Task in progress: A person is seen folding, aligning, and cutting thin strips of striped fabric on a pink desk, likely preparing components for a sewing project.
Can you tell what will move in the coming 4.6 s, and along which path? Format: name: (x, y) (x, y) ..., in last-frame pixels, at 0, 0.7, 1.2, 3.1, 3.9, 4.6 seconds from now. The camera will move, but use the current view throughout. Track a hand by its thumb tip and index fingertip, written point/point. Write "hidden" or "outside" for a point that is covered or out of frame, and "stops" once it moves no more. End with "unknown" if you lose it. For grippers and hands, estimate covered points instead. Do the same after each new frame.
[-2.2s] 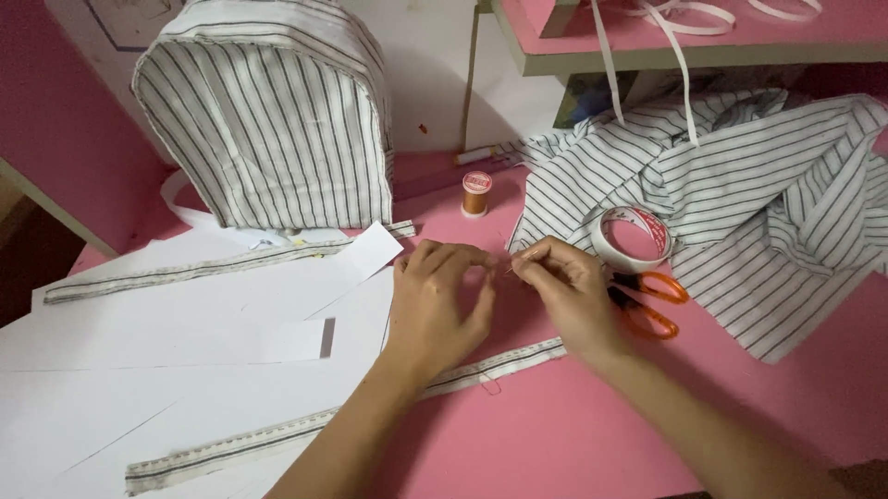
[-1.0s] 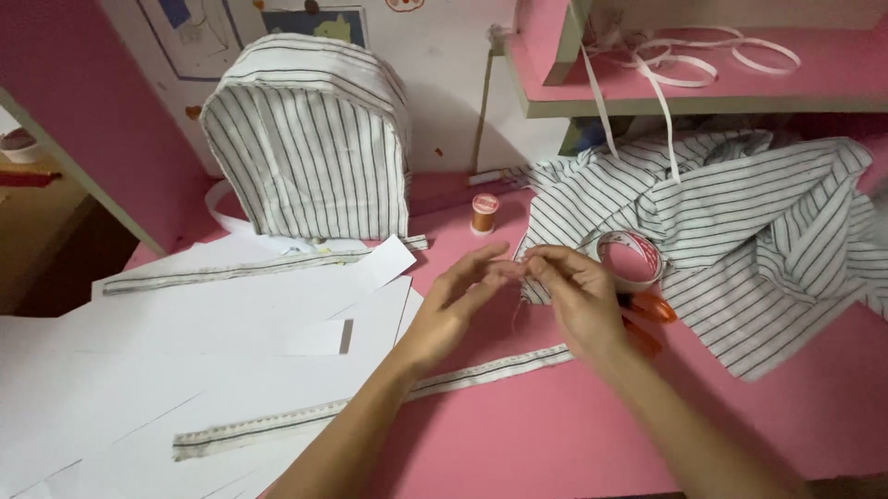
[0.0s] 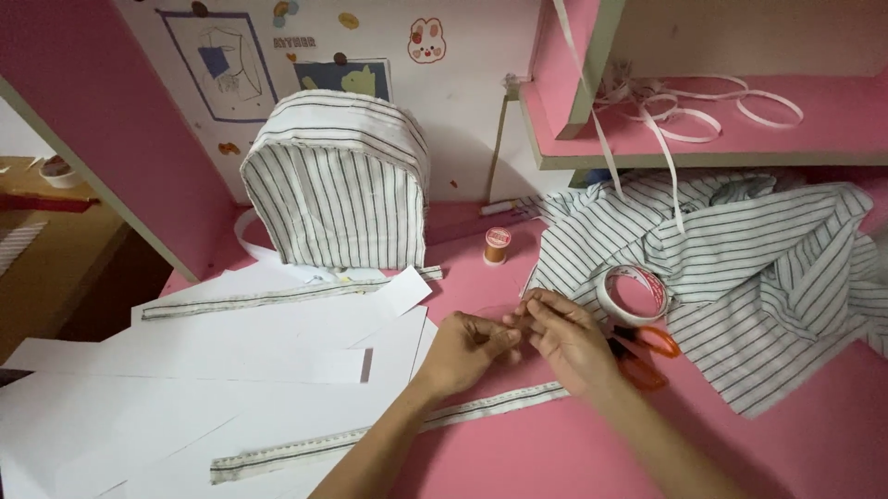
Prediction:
striped fabric strip with stitched edge: (364, 435) (364, 435) (364, 435) (392, 431) (394, 415) (451, 377)
sewing needle with brown thread: (513, 316) (536, 312) (565, 309) hidden (543, 274) (501, 305)
left hand: (521, 333)/(526, 340) (507, 349)/(503, 355) (573, 338)/(549, 281) (566, 379)/(573, 369) (549, 408)/(557, 402) (493, 299)/(498, 308)
right hand: (531, 300)/(524, 301) (577, 273)/(572, 273) (575, 276)/(567, 272) outside (548, 278)/(543, 281) (514, 317)/(500, 309)

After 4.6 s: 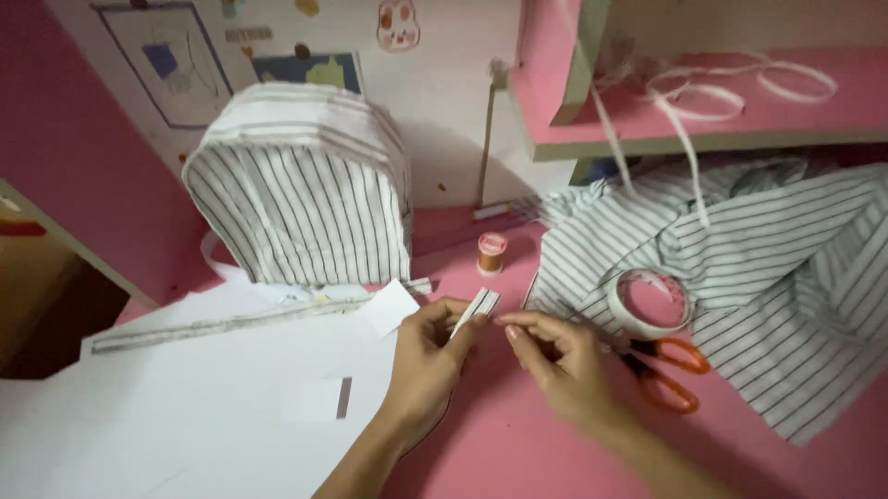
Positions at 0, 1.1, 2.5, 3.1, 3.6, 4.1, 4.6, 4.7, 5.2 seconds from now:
striped fabric strip with stitched edge: (437, 409) (416, 437) (409, 445) (506, 315) (431, 400) (411, 423) (463, 373) (457, 377) (343, 477)
sewing needle with brown thread: (495, 319) (494, 323) (492, 321) (516, 320) (517, 332) (515, 336) (517, 341) (514, 339) (500, 326)
left hand: (485, 312)/(490, 323) (492, 325)/(492, 317) (490, 321)/(487, 315) (503, 334)/(505, 322) (493, 339)/(493, 321) (501, 338)/(510, 320) (496, 337)/(502, 335) (494, 332)/(498, 332) (498, 326)/(500, 322)

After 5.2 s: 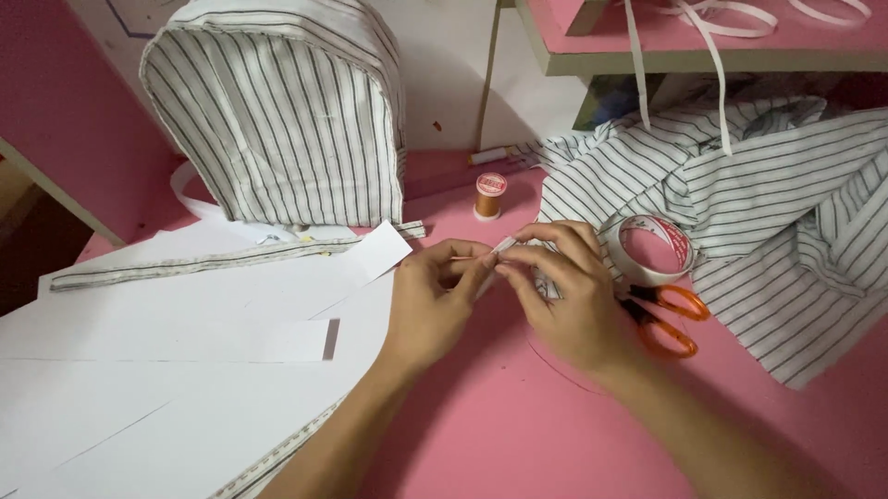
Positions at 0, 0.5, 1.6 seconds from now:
striped fabric strip with stitched edge: (330, 413) (314, 427) (303, 439)
sewing needle with brown thread: (501, 258) (504, 260) (491, 282)
left hand: (498, 260)/(500, 258) (501, 272)/(503, 271) (499, 286)/(511, 287)
right hand: (501, 263)/(501, 255) (506, 259)/(507, 256) (503, 281)/(503, 292)

